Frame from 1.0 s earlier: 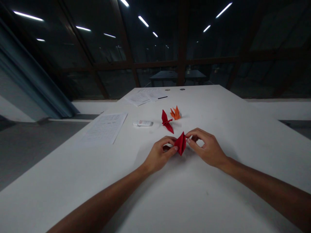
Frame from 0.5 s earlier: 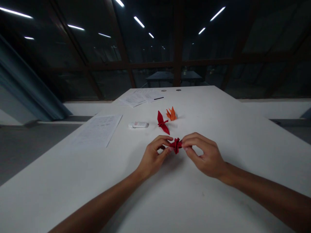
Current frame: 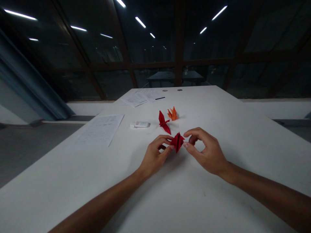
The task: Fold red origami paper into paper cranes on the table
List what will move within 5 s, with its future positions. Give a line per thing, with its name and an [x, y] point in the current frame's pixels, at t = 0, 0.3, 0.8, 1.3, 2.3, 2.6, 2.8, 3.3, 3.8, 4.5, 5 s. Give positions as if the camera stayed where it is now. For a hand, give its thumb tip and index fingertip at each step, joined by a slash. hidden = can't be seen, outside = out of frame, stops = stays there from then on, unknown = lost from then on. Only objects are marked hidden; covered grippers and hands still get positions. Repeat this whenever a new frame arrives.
red paper crane: [177, 142] [179, 144] [181, 150] [176, 147] [176, 147] [178, 151] [179, 153] [180, 155] [175, 146] [179, 151] [176, 149]
left hand: [174, 146]/[174, 148] [176, 148]/[175, 150] [178, 152]/[178, 151] [172, 146]/[172, 144] [174, 149]/[169, 139] [175, 150]/[175, 141] [178, 155]/[181, 149] [178, 154]/[180, 150] [175, 150]/[169, 133] [175, 150]/[171, 141] [172, 146]/[169, 141]
right hand: [186, 144]/[184, 137] [184, 141]/[183, 140] [184, 139]/[185, 143] [182, 141]/[185, 146] [180, 150]/[179, 147] [183, 146]/[182, 148] [184, 144]/[184, 150] [182, 147]/[184, 147] [181, 150]/[177, 147] [181, 150]/[185, 147] [179, 154]/[182, 149]

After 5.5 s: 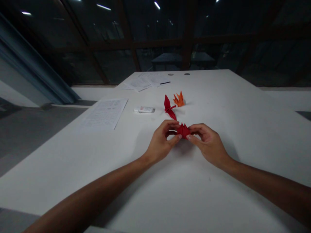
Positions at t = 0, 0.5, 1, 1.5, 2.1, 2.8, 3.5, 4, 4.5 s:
red paper crane: [183, 131] [185, 139] [184, 133] [185, 131] [184, 129] [184, 130] [181, 137] stops
left hand: [183, 136]/[179, 126] [179, 138]/[180, 132] [184, 137]/[177, 125] [186, 141]/[181, 128] [182, 139]/[178, 126] [182, 136]/[179, 126] [180, 141]/[182, 134] stops
right hand: [188, 136]/[188, 130] [191, 137]/[188, 139] [187, 133]/[189, 129] [186, 133]/[189, 131] [184, 137]/[187, 131] [187, 134]/[188, 131] [191, 131]/[189, 128] [191, 130]/[187, 129] [191, 129]/[192, 129]

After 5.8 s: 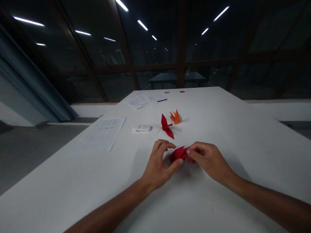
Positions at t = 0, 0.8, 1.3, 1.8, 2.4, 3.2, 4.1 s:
red paper crane: [180, 155] [173, 149] [173, 145] [174, 143] [180, 146] [182, 145] [180, 147]
left hand: [180, 160]/[177, 150] [165, 146]/[160, 135] [160, 144]/[160, 136] [160, 143]/[161, 140] [173, 149]/[171, 147] [158, 136]/[160, 139] [171, 155]/[176, 143]
right hand: [186, 151]/[186, 157] [189, 145]/[190, 150] [192, 145]/[194, 148] [194, 143]/[196, 147] [194, 138]/[196, 134] [193, 148]/[193, 147] [187, 150]/[183, 148]

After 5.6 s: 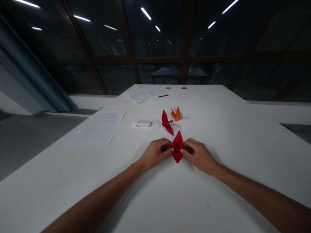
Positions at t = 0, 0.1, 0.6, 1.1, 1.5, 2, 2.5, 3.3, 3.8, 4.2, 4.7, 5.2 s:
red paper crane: [178, 147] [178, 148] [176, 147] [160, 134] [160, 134] [160, 134] [201, 124] stops
red paper crane: [167, 123] [167, 123] [167, 123] [167, 123] [167, 123] [167, 123] [167, 123] [170, 135] [171, 145] [172, 142] [173, 139] [173, 142]
left hand: [174, 150]/[174, 149] [174, 150]/[175, 149] [174, 148]/[173, 148] [160, 137]/[159, 138] [159, 136]/[159, 137] [158, 134]/[157, 133] [199, 124]/[199, 125] [165, 132]/[166, 134] [169, 144]/[169, 146] [166, 139]/[166, 141] [168, 143]/[169, 138] [173, 150]/[170, 133]
right hand: [182, 150]/[181, 151] [182, 150]/[181, 150] [183, 150]/[180, 141] [185, 151]/[182, 146] [185, 151]/[182, 146] [184, 151]/[182, 147] [179, 182]/[175, 180] [186, 150]/[183, 141] [176, 147]/[178, 149] [181, 142]/[181, 144] [179, 146]/[176, 143] [182, 142]/[181, 133]

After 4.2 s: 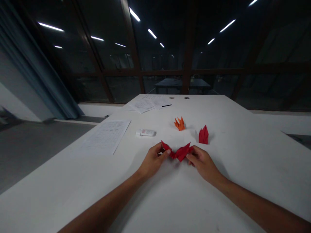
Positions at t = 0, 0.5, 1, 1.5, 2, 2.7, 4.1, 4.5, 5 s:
red paper crane: [177, 153] [179, 151] [178, 154] [181, 154] [180, 152] [179, 151] [180, 156] [183, 163] [182, 160]
left hand: [171, 151]/[171, 152] [174, 155]/[174, 150] [178, 163]/[175, 144] [174, 154]/[175, 144] [179, 164]/[175, 162] [179, 160]/[175, 147] [182, 167]/[180, 163] [180, 163]/[179, 165] [179, 160]/[177, 164]
right hand: [186, 154]/[187, 156] [185, 159]/[182, 155] [188, 154]/[186, 145] [182, 157]/[182, 158] [182, 156]/[188, 153] [181, 160]/[184, 155] [183, 164]/[182, 152] [183, 159]/[184, 165] [192, 147]/[191, 154]

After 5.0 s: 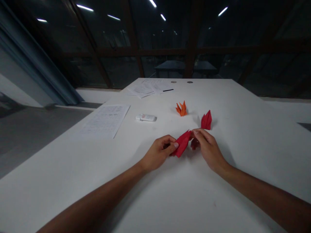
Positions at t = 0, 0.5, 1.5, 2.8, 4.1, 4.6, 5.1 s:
red paper crane: [182, 144] [180, 140] [180, 139] [180, 143] [169, 149] [173, 156] [182, 141]
left hand: [180, 144]/[177, 147] [178, 144]/[177, 144] [181, 148]/[177, 144] [177, 140]/[175, 143] [172, 136]/[169, 130] [175, 143]/[166, 124] [178, 144]/[181, 145]
right hand: [193, 131]/[192, 138] [182, 144]/[183, 144] [179, 147]/[180, 140] [186, 142]/[186, 141] [183, 162]/[179, 158] [178, 160]/[173, 147] [184, 143]/[183, 147]

